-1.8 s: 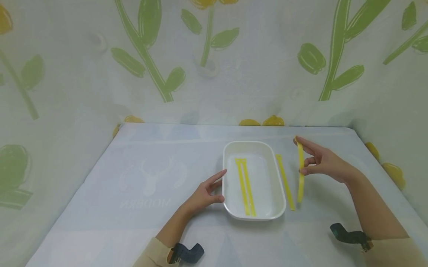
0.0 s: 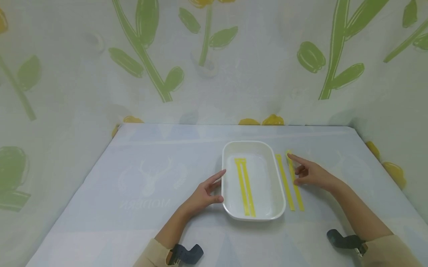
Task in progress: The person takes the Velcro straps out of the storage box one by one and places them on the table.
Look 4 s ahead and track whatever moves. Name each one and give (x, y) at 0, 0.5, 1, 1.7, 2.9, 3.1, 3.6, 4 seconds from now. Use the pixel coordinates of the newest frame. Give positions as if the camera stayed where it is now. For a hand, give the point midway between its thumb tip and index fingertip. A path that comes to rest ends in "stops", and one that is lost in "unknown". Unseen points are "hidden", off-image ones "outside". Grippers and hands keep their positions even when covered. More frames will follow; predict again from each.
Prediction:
right hand: (290, 169) (290, 174) (290, 171) (285, 162) (255, 147) (247, 147) (237, 154) (236, 163)

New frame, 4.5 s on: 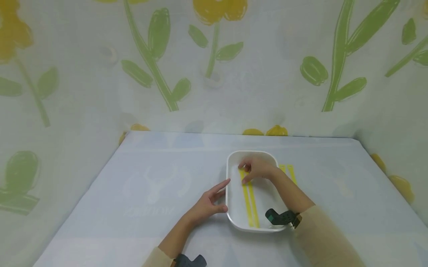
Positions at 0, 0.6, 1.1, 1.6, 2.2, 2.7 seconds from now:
yellow Velcro strap: (246, 197) (244, 195) (242, 191) (236, 186) (242, 181) (242, 173)
right hand: (240, 177) (239, 176) (237, 172) (233, 167) (235, 157) (238, 153)

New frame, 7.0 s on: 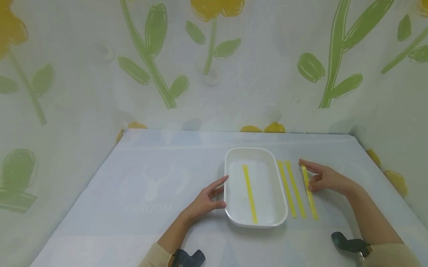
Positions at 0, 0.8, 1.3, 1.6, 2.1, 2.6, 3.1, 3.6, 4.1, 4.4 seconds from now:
right hand: (303, 175) (299, 179) (297, 174) (294, 172) (284, 168) (274, 166) (257, 161) (247, 161) (244, 167) (245, 170)

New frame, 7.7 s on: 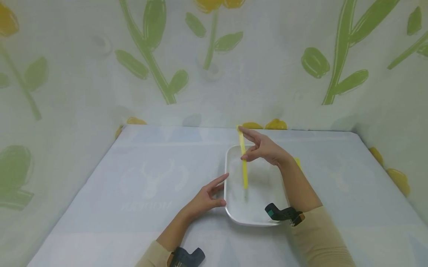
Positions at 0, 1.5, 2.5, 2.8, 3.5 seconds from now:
yellow Velcro strap: (243, 157) (279, 153) (309, 170) (316, 176) (316, 183)
right hand: (239, 142) (277, 138) (307, 156) (313, 161) (313, 168)

